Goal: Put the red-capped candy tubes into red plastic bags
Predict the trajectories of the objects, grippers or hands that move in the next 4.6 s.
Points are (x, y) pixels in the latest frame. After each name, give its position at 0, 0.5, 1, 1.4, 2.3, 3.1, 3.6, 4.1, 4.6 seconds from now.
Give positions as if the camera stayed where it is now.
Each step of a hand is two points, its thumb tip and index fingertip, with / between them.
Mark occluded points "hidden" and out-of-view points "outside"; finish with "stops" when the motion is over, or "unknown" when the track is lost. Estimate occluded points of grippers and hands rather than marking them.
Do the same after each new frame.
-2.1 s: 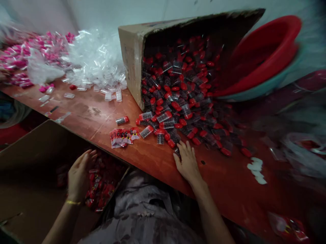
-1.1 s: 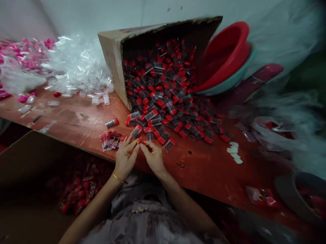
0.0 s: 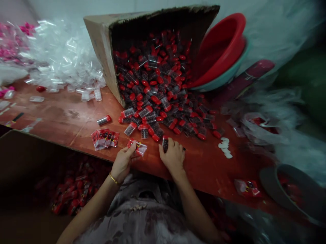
red-capped candy tube: (165, 144) (164, 152) (149, 161) (144, 154) (141, 150) (137, 149) (132, 150) hidden hidden
red printed plastic bag: (138, 147) (138, 149) (139, 153) (136, 146) (132, 143) (133, 146) (128, 146) hidden hidden
red-capped candy tube: hidden hidden hidden hidden hidden hidden (152, 136) (155, 143) (156, 146)
left hand: (137, 143)/(138, 147) (136, 145)/(137, 149) (137, 149)/(140, 149) (143, 152)/(142, 149) (138, 151)/(143, 153) (140, 149)/(144, 151) (136, 152)/(142, 153) (66, 175)/(56, 171) (117, 136)/(119, 135)
right hand: (162, 145)/(169, 139) (170, 155)/(164, 150) (156, 160)/(150, 159) (150, 157)/(144, 153) (145, 155)/(141, 151) (142, 153)/(139, 152) (134, 157)/(138, 157) (155, 145)/(159, 136) (155, 147)/(159, 138)

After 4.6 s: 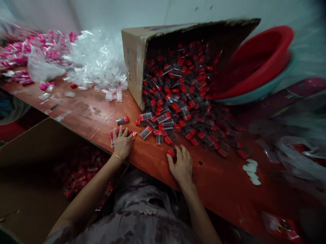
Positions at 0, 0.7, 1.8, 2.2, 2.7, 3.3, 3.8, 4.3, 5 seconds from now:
red-capped candy tube: (172, 154) (180, 150) (180, 150) (180, 150) (180, 150) (180, 150) (179, 156) (178, 162) (168, 168)
red printed plastic bag: (132, 136) (134, 139) (172, 152) (176, 155) (183, 153) (163, 156) (157, 152) (156, 149) (157, 153)
left hand: (133, 137)/(134, 136) (135, 135)/(136, 130) (164, 148)/(163, 146) (172, 152)/(165, 150) (180, 150)/(178, 151) (168, 157)/(164, 159) (159, 149)/(155, 152) (156, 145)/(154, 151) (158, 149)/(157, 152)
right hand: (169, 154)/(175, 146) (163, 157)/(165, 148) (159, 157)/(157, 163) (180, 163)/(183, 173) (180, 158)/(185, 151) (169, 158)/(164, 161) (172, 152)/(168, 146) (175, 164)/(175, 163) (165, 168)/(166, 170)

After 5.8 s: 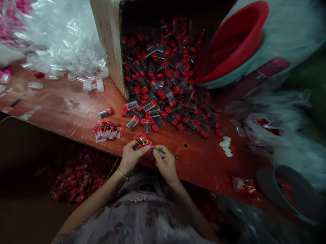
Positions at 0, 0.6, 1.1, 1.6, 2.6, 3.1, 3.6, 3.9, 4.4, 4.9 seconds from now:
red-capped candy tube: (156, 150) (150, 146) (141, 146) (75, 161) hidden hidden hidden hidden hidden hidden
red printed plastic bag: (144, 141) (142, 139) (136, 141) (76, 161) hidden hidden hidden hidden hidden hidden
red-capped candy tube: hidden hidden hidden hidden (158, 140) (158, 140) (158, 134) (160, 137) (161, 148) (152, 156)
red printed plastic bag: hidden (120, 131) (120, 131) (120, 131) (136, 133) (142, 140) (140, 141) (136, 140) (136, 140) (140, 146)
left hand: (151, 147)/(148, 143) (149, 146)/(148, 146) (142, 148)/(145, 151) (83, 165)/(77, 161) (136, 141)/(138, 132) (145, 143)/(144, 147) (140, 141)/(139, 143) (137, 138)/(137, 142) (136, 137)/(137, 141) (141, 143)/(141, 145)
right hand: (154, 150)/(153, 151) (150, 150)/(149, 150) (141, 150)/(147, 154) (147, 137)/(145, 129) (138, 140)/(134, 139) (145, 144)/(143, 148) (149, 141)/(150, 142) (156, 144)/(165, 135) (159, 152)/(156, 147) (149, 159)/(151, 164)

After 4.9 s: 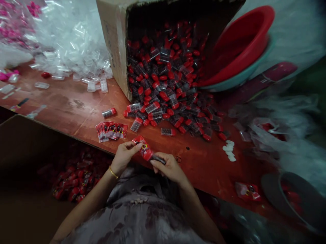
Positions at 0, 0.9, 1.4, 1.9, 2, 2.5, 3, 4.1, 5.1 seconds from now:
red-capped candy tube: (154, 158) (150, 148) (147, 148) (146, 148) (147, 146) (147, 149) (146, 146) (58, 168) hidden
red printed plastic bag: (143, 147) (139, 138) (136, 139) (141, 138) (140, 137) (139, 139) (139, 138) (59, 168) hidden
red-capped candy tube: (168, 131) (168, 131) (168, 131) (168, 131) (168, 131) (168, 131) (168, 131) (154, 139) (162, 139)
left hand: (143, 144)/(143, 146) (144, 144)/(145, 147) (145, 144)/(146, 145) (151, 145)/(154, 146) (147, 144)/(152, 143) (148, 145)/(150, 142) (144, 141)/(150, 142) (76, 155)/(68, 146) (127, 129)/(127, 128)
right hand: (151, 161)/(152, 165) (150, 152)/(147, 152) unknown

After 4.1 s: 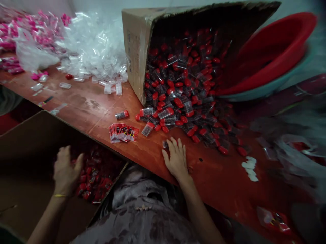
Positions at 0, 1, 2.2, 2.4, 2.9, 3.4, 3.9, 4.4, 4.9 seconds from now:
red-capped candy tube: (166, 145) (176, 147) stops
red printed plastic bag: (134, 134) (138, 132) (157, 142) (155, 140) (141, 135) (148, 136) (168, 140) (154, 142) (152, 143)
left hand: (89, 152)/(83, 142) (139, 132)/(139, 131) (157, 142)/(153, 145) (155, 140)/(150, 144) (139, 134)/(137, 139) (143, 135)/(142, 139) (146, 129)/(140, 118) (154, 139)/(151, 140) (151, 138)/(149, 141)
right hand: (166, 149)/(168, 140) (156, 152)/(153, 147) (161, 143)/(156, 150) (160, 139)/(159, 147) (144, 125)/(144, 120) (156, 132)/(154, 135) (175, 134)/(169, 141) (173, 146)/(169, 144) (173, 152)/(176, 142)

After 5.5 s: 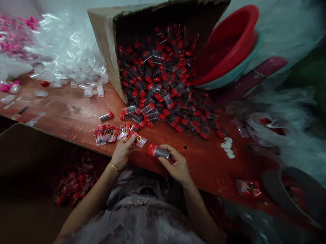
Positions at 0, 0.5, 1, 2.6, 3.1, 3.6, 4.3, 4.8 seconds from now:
red-capped candy tube: (159, 152) (154, 153) (153, 152) (76, 153) hidden hidden hidden hidden
red printed plastic bag: (138, 140) (136, 140) (141, 145) (75, 153) hidden hidden hidden hidden
red printed plastic bag: hidden hidden hidden hidden (111, 133) (122, 130) (142, 142) (147, 144)
left hand: (136, 135)/(137, 138) (136, 136)/(136, 139) (141, 141)/(141, 141) (101, 157)/(99, 155) (115, 141)/(114, 132) (125, 133)/(128, 129) (143, 141)/(143, 143) (146, 143)/(146, 145)
right hand: (159, 156)/(159, 146) (156, 158)/(155, 148) (153, 157)/(154, 147) (172, 126)/(178, 120) (169, 135)/(172, 127) (150, 140)/(147, 136) (142, 144)/(140, 148) (149, 143)/(150, 150)

